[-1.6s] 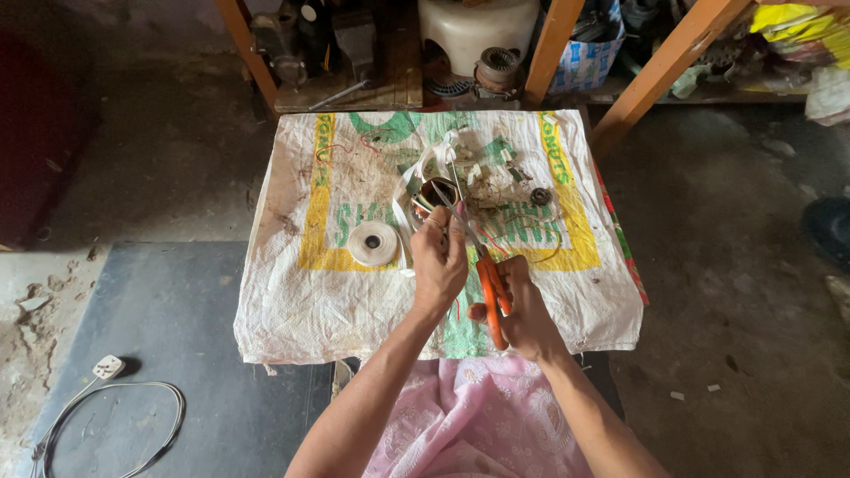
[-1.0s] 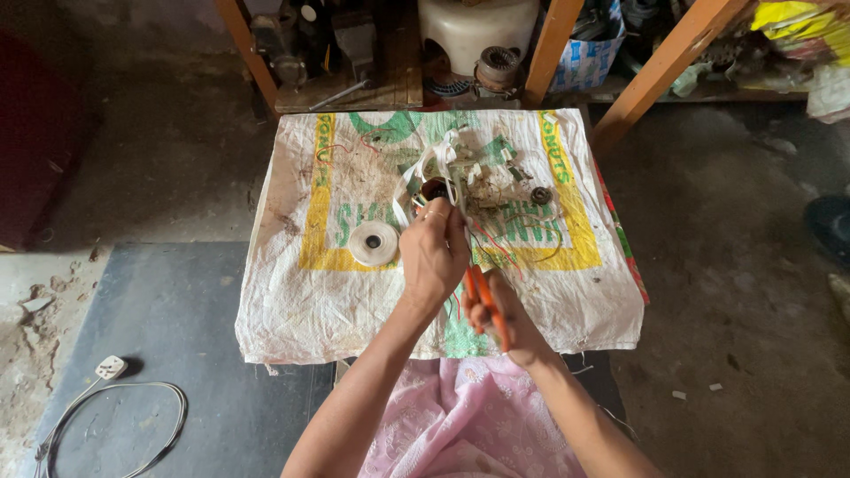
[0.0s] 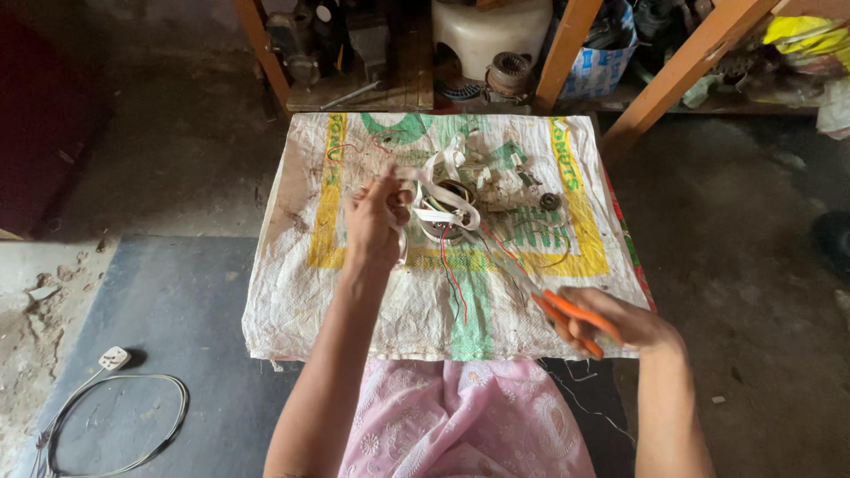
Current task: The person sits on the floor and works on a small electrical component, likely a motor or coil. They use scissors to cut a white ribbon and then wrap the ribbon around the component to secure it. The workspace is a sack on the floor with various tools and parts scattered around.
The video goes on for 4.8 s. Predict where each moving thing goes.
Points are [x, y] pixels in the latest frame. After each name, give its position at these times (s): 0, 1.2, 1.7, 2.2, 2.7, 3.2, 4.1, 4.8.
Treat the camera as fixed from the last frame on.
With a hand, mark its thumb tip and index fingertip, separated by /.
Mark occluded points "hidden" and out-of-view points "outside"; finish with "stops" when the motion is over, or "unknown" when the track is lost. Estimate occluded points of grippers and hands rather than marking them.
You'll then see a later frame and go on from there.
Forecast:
orange-handled scissors: [538, 292] [528, 293] [518, 300] [516, 299] [496, 297] [490, 278] [489, 265] [488, 264]
white ribbon strip: [432, 193] [431, 182] [430, 180] [429, 181] [428, 183] [430, 210] stops
left hand: [393, 179]/[397, 179] [442, 207]/[447, 213] [443, 209]/[451, 213] [445, 210]/[457, 212] [448, 215]/[457, 218] [465, 233]/[468, 240] [477, 239]/[471, 257] [473, 241]/[481, 253]
right hand: [569, 307]/[562, 326] [571, 344]/[537, 330] [563, 350]/[530, 346] [569, 346]/[519, 343] [538, 353]/[495, 335] [536, 330]/[487, 323] [515, 321]/[478, 297] [508, 302]/[477, 298]

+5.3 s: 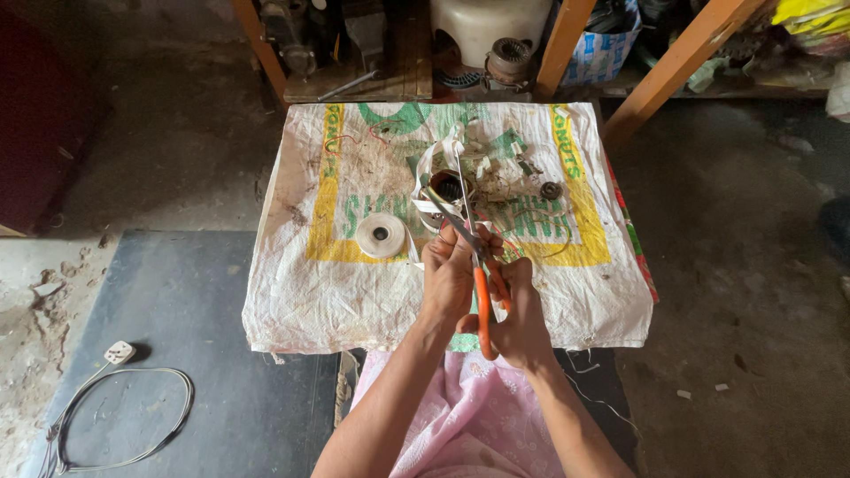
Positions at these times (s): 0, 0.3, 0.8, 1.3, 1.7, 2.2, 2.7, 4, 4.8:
orange-handled scissors: [478, 252] [479, 250] [481, 249] [480, 249] [481, 250] [476, 254] [478, 249] [473, 244] [487, 235]
left hand: [471, 232]/[484, 237] [472, 234]/[481, 236] [474, 235]/[480, 242] [471, 233]/[479, 241] [475, 235]/[478, 244] [471, 232]/[476, 243] [469, 231]/[474, 238] [461, 227]/[470, 230] [455, 222]/[460, 218]
right hand: [453, 329]/[498, 279] [450, 326]/[505, 264] [464, 309]/[513, 278] [477, 300]/[510, 285] [459, 314]/[514, 266] [487, 305]/[515, 265] [469, 300]/[511, 271] [478, 294]/[503, 271] [466, 296]/[519, 258]

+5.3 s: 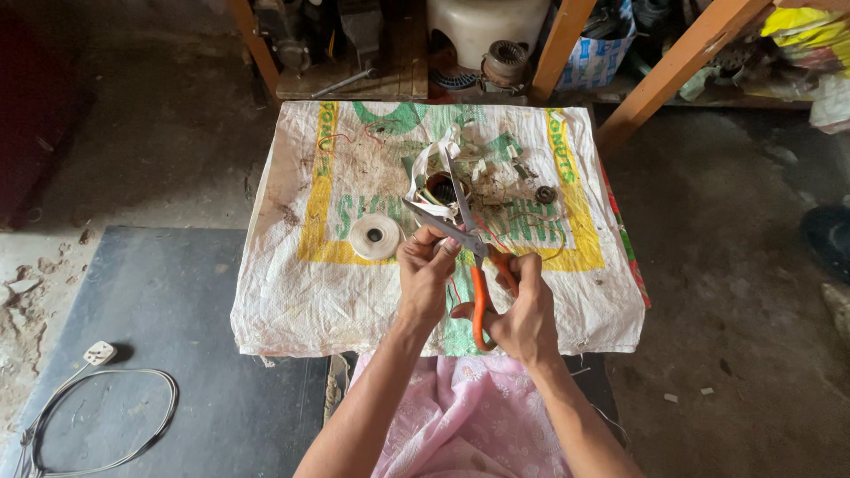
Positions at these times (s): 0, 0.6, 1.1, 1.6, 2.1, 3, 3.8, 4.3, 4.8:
orange-handled scissors: [477, 247] [476, 251] [474, 252] [472, 258] [474, 258] [477, 275] [482, 272] stops
left hand: [460, 238]/[462, 234] [458, 230]/[461, 246] [454, 226]/[455, 247] [449, 229]/[448, 253] [453, 230]/[461, 236] [457, 229]/[469, 238] [465, 237]/[469, 248] [469, 241]/[476, 250] [469, 237]/[465, 262]
right hand: [453, 311]/[508, 274] [473, 302]/[506, 263] [449, 326]/[502, 252] [449, 331]/[499, 262] [452, 326]/[502, 278] [472, 324]/[479, 303] [460, 326]/[482, 285] [463, 329]/[486, 292] [481, 326]/[486, 298]

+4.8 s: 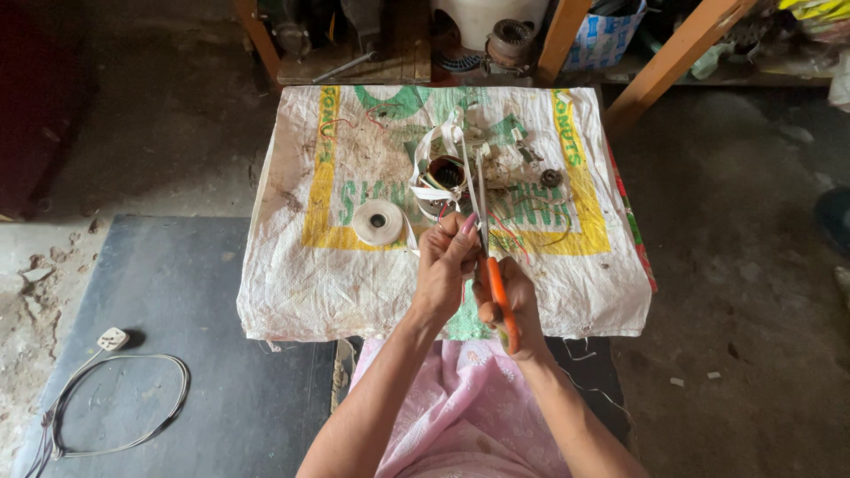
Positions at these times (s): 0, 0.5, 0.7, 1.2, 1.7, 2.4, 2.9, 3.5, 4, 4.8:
orange-handled scissors: [487, 258] [489, 257] [488, 257] [488, 258] [679, 167] [528, 186] stops
white ribbon strip: [425, 193] [427, 195] [423, 195] [423, 197] [407, 223] [430, 191] [465, 202] [504, 155] [491, 145] [594, 215]
left hand: [470, 223]/[466, 248] [474, 227]/[472, 249] [475, 226]/[472, 248] [473, 231]/[469, 254] [449, 270]/[451, 284] [426, 189]/[427, 208] [333, 137]/[340, 134] [422, 171]/[425, 165] [309, 99]/[310, 118] [509, 84]/[504, 68]
right hand: [482, 312]/[488, 285] [488, 310]/[485, 279] [508, 317]/[480, 279] [511, 309]/[479, 282] [665, 225]/[605, 204] [519, 212]/[540, 201] [484, 213]/[478, 218] [656, 124]/[622, 134] [723, 137]/[716, 136] [628, 105]/[618, 126]

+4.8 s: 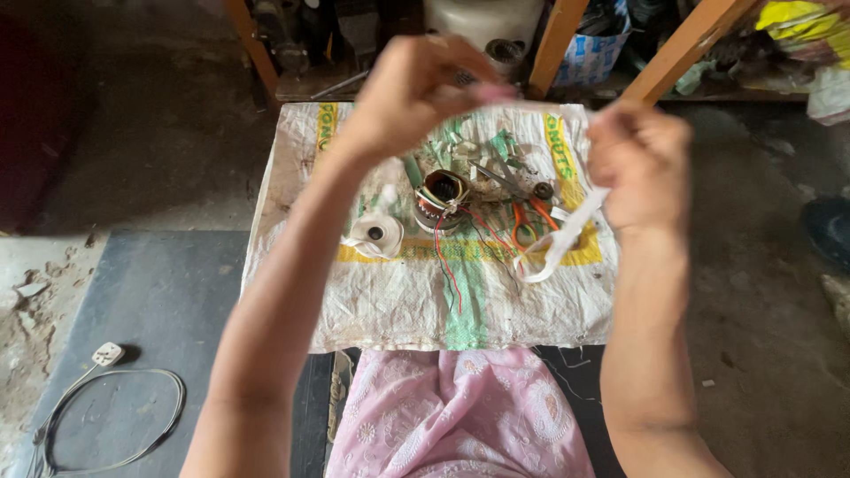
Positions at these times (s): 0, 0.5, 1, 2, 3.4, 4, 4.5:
white ribbon strip: [578, 219] [532, 169] [480, 201] [541, 219] [553, 225] [558, 226] [561, 226]
round motor coil with wires: [441, 199] [441, 199] [441, 199] [441, 199] [441, 199] [441, 199] [455, 188]
left hand: [494, 97]/[490, 82] [387, 113]/[406, 111] [464, 193]/[478, 198] [456, 279]/[449, 279] [458, 277]/[435, 249] [443, 261]/[405, 218] [458, 229]/[437, 146]
right hand: [607, 116]/[599, 136] [619, 144]/[634, 153] [495, 208]/[493, 219] [464, 294]/[458, 293] [483, 231]/[478, 240] [495, 228]/[488, 239] [505, 230]/[500, 242]

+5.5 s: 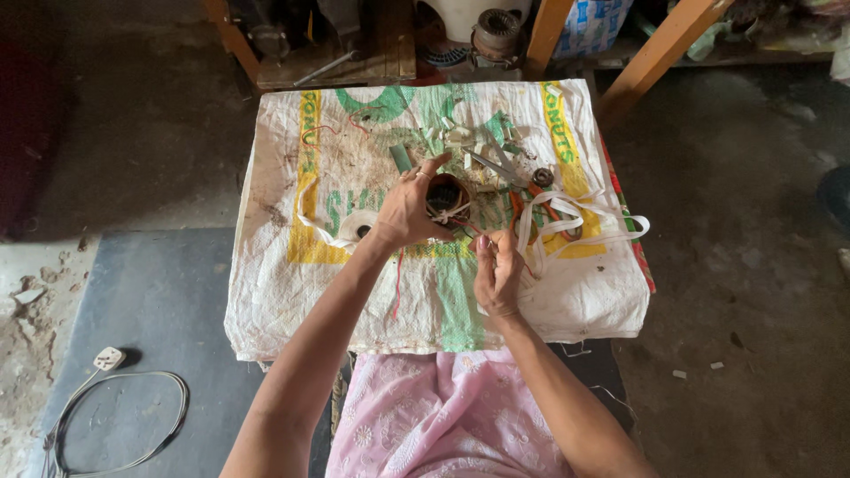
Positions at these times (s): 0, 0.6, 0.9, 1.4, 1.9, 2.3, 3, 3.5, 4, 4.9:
left hand: [452, 240]/[444, 153] [447, 216]/[448, 206] [444, 215]/[445, 206] [444, 216]/[444, 207] [444, 215]/[442, 206] [440, 195]/[441, 191] [428, 200]/[427, 195] [434, 197]/[431, 188] [428, 197]/[430, 193] [437, 178]/[436, 178]
right hand: [483, 239]/[483, 246] [482, 238]/[483, 246] [479, 241]/[481, 251] [469, 256]/[474, 264] [463, 253]/[468, 258] [455, 251]/[461, 257] [449, 247]/[454, 252] [447, 242]/[453, 247] [446, 244]/[451, 243] [446, 235]/[452, 234]

